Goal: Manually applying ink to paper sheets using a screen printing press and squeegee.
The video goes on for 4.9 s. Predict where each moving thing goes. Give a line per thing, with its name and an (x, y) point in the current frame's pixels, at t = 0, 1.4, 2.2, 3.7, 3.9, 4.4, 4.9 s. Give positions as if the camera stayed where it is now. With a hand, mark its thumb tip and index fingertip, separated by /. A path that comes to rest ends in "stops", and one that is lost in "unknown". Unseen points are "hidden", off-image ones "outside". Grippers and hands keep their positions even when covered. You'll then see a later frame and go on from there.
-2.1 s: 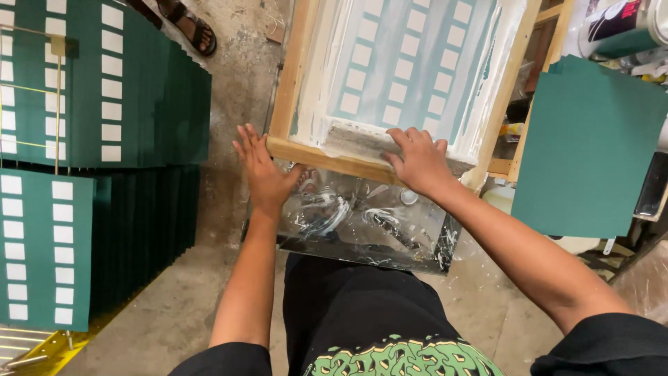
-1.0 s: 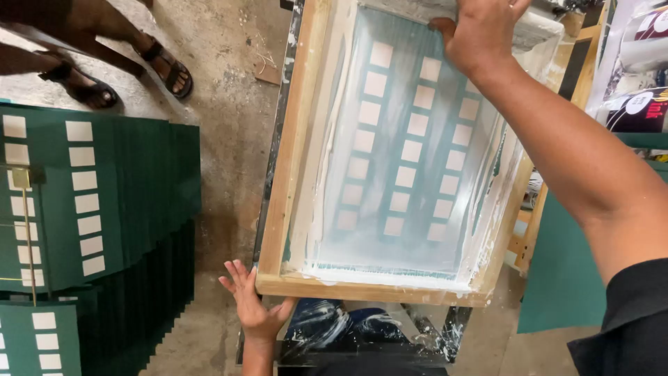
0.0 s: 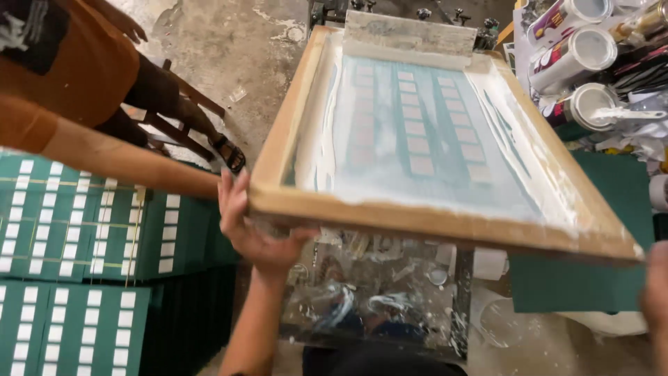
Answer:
wooden screen printing frame: (423, 131) (407, 108) (407, 108) (407, 108) (407, 108) (407, 108) (339, 73)
green paper sheet: (590, 235) (590, 265) (372, 193) (337, 194) (332, 186) (341, 185) (355, 188)
left hand: (320, 229)/(244, 189) (528, 272)/(507, 264) (324, 182)/(306, 175) (427, 232)/(425, 171) (420, 230)/(429, 167) (440, 250)/(452, 183) (150, 178)/(159, 151)
right hand: (629, 272)/(624, 277) outside (477, 354)/(482, 338) outside outside outside/(510, 366) outside

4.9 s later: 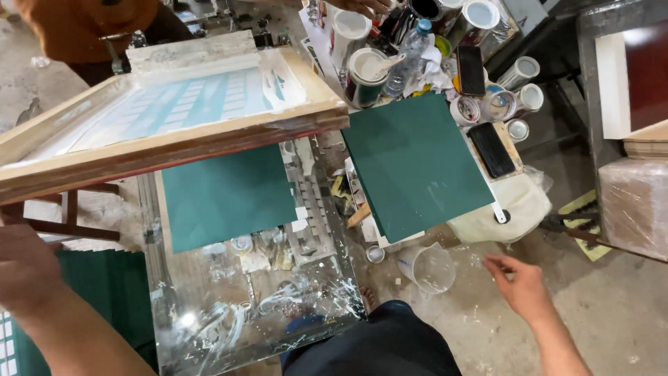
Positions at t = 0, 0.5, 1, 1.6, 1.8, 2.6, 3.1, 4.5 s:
wooden screen printing frame: (183, 113) (207, 139) (209, 129) (229, 122) (221, 117) stops
ink-covered squeegee: (193, 54) (193, 54) (193, 54) (223, 46) (226, 50) (233, 116) (239, 173) (221, 46)
left hand: (2, 241)/(12, 220) (119, 243)/(31, 240) (136, 228)/(49, 206) (175, 236)/(129, 220) (175, 235)/(133, 220) (174, 230)/(133, 218) (184, 230)/(135, 226) (171, 226)/(120, 222)
right hand: (487, 269)/(489, 257) (374, 134)/(370, 111) (363, 75)/(358, 58) (220, 60)/(213, 39) (224, 62)/(220, 48) (234, 124)/(229, 115) (237, 186)/(232, 173) (218, 61)/(211, 40)

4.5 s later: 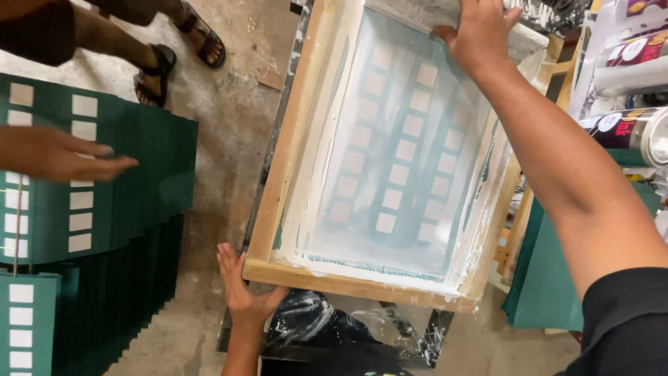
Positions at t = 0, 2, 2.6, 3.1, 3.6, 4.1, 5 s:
wooden screen printing frame: (405, 146) (405, 146) (405, 146) (405, 146) (405, 146) (386, 128) (381, 102)
ink-covered squeegee: (464, 19) hidden hidden hidden hidden hidden outside
green paper sheet: (553, 277) (539, 310) (344, 242) (303, 227) (322, 234) (354, 256) hidden
left hand: (289, 272)/(239, 250) (436, 288)/(428, 284) (335, 209)/(302, 184) (394, 246)/(410, 207) (401, 257)/(418, 195) (89, 323)/(74, 252) (257, 236)/(208, 192)
right hand: (438, 32)/outside outside outside outside outside outside outside

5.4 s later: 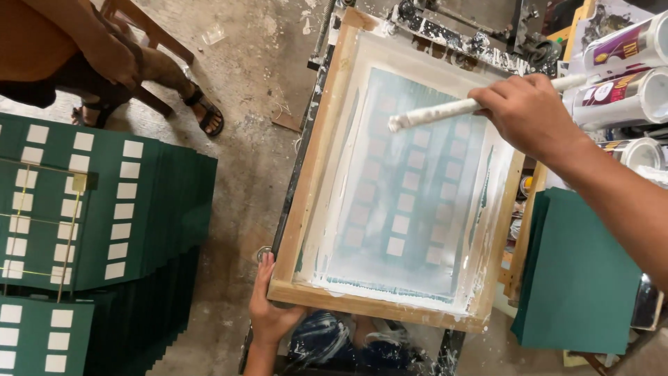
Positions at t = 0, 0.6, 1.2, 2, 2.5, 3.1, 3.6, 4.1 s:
ink-covered squeegee: (485, 102) (461, 93) (436, 74) (432, 88) (405, 280) (403, 290) (433, 167) (450, 43)
left hand: (310, 293)/(276, 260) (314, 295)/(278, 262) (309, 294)/(276, 262) (306, 292)/(272, 261) (310, 278)/(273, 250) (315, 268)/(270, 244) (312, 272)/(271, 251) (308, 275)/(269, 253)
right hand: (482, 109)/(476, 96) (491, 106)/(480, 112) (446, 93)/(456, 69) (444, 90)/(448, 77) (401, 250)/(401, 235) (385, 262)/(397, 240) (413, 154)/(430, 135) (444, 58)/(454, 34)

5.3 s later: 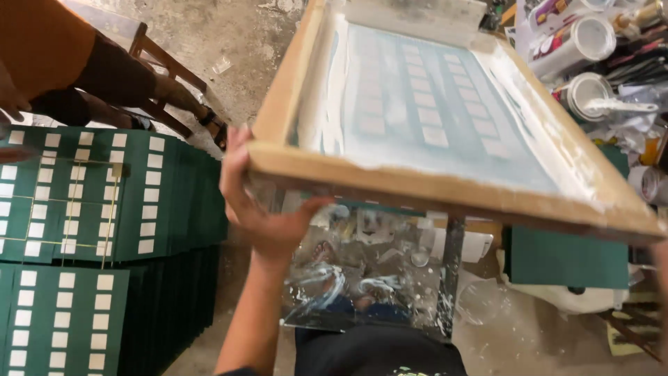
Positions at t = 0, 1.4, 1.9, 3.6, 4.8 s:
wooden screen printing frame: (428, 110) (410, 128) (410, 128) (367, 50) (368, 88)
ink-covered squeegee: (415, 17) hidden hidden hidden outside
green paper sheet: (572, 245) (551, 235) (364, 201) (353, 145) (353, 145)
left hand: (336, 204)/(245, 149) (443, 233)/(437, 227) (311, 173)/(285, 165) (244, 121)/(135, 53) (288, 186)/(253, 155)
right hand: (618, 213)/(642, 205) (465, 347)/(469, 336) (456, 352)/(456, 349) unknown

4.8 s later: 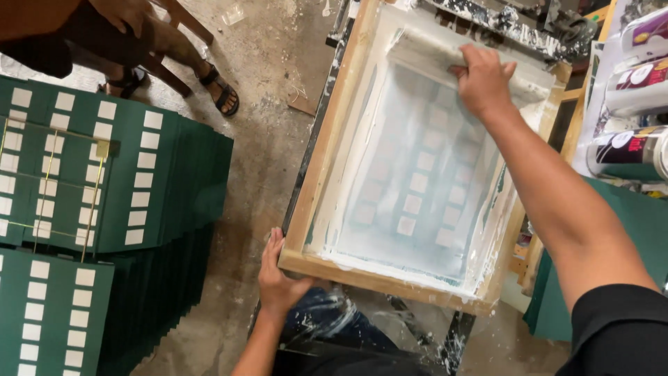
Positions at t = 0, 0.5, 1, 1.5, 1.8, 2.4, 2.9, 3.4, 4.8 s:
wooden screen printing frame: (426, 157) (426, 157) (426, 157) (426, 157) (426, 157) (434, 173) (519, 306) stops
ink-covered squeegee: (468, 68) (424, 240) (419, 237) (462, 91) (480, 35) (477, 28) hidden hidden hidden
green paper sheet: (626, 230) (626, 230) (626, 230) (626, 230) (626, 230) (626, 230) (626, 230) (585, 280) (460, 336)
left hand: (320, 269)/(285, 236) (322, 258)/(279, 232) (320, 260)/(276, 235) (317, 266)/(279, 246) (316, 268)/(277, 246) (327, 297)/(265, 272) (343, 367)/(294, 316) (523, 288)/(504, 269) (384, 307)/(381, 302)
right hand: (457, 68)/(462, 54) (412, 237)/(414, 221) (397, 241)/(408, 224) (437, 103)/(457, 80) (450, 57)/(473, 25) (560, 68)/(601, 40) outside outside (433, 348)/(439, 334)

